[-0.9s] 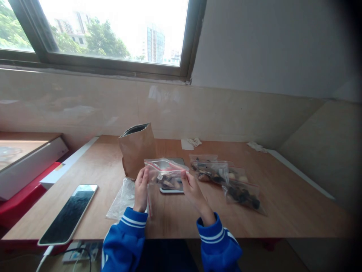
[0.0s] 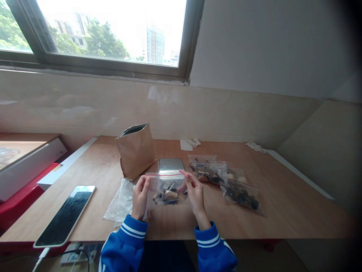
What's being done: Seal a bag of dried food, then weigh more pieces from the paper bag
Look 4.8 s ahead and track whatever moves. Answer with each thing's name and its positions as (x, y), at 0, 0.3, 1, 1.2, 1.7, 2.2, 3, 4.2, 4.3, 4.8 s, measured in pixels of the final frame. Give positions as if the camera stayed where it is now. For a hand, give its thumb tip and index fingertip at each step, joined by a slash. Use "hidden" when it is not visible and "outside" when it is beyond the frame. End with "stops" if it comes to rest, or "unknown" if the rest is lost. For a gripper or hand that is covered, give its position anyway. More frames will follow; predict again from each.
clear zip bag of dried food: (167, 190) (169, 193) (170, 193) (170, 194) (170, 193) (170, 194) (169, 196) stops
left hand: (150, 179)/(154, 180) (154, 182)/(156, 183) (150, 184)/(155, 184) (152, 184)/(154, 186) (153, 186)/(155, 184) (154, 186)/(154, 187) (157, 187)/(157, 188) (161, 190)/(161, 190) (161, 190)/(160, 190) (164, 191)/(164, 192)
right hand: (187, 175)/(180, 171) (187, 181)/(184, 181) (190, 183)/(185, 181) (190, 183)/(186, 182) (189, 184)/(186, 184) (187, 185)/(187, 184) (182, 189)/(180, 188) (179, 189)/(177, 188) (179, 190)/(178, 189) (178, 192)/(175, 191)

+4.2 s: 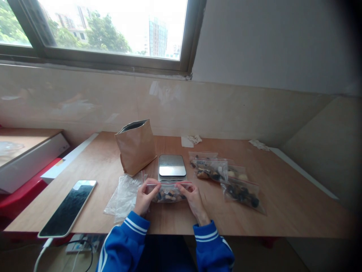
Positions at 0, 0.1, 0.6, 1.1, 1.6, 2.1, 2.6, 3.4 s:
clear zip bag of dried food: (169, 193) (169, 193) (169, 194) (169, 194) (169, 194) (169, 191) (170, 189) (208, 174)
left hand: (160, 186)/(160, 186) (160, 186)/(160, 186) (163, 187)/(163, 188) (162, 186)/(163, 187) (165, 189)/(166, 188) (166, 187)/(167, 185) (166, 184)/(168, 182) (123, 166)/(127, 158)
right hand: (178, 186)/(176, 184) (178, 186)/(177, 185) (177, 188)/(174, 187) (175, 186)/(175, 189) (172, 190)/(171, 189) (171, 186)/(171, 183) (175, 183)/(174, 184) (226, 163)/(220, 161)

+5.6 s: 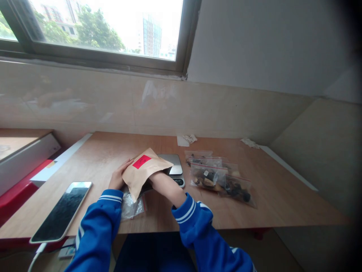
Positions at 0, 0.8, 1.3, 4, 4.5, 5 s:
brown paper pouch with red label: (143, 169) (138, 154) (135, 150) (143, 168) (142, 162) (142, 160)
handful of dark dried food pieces: hidden (174, 158) (170, 163) stops
handful of dark dried food pieces: hidden hidden hidden hidden (156, 159) (172, 153)
right hand: (147, 177)/(139, 169) (178, 162)/(174, 159) (176, 159)/(173, 155) unknown

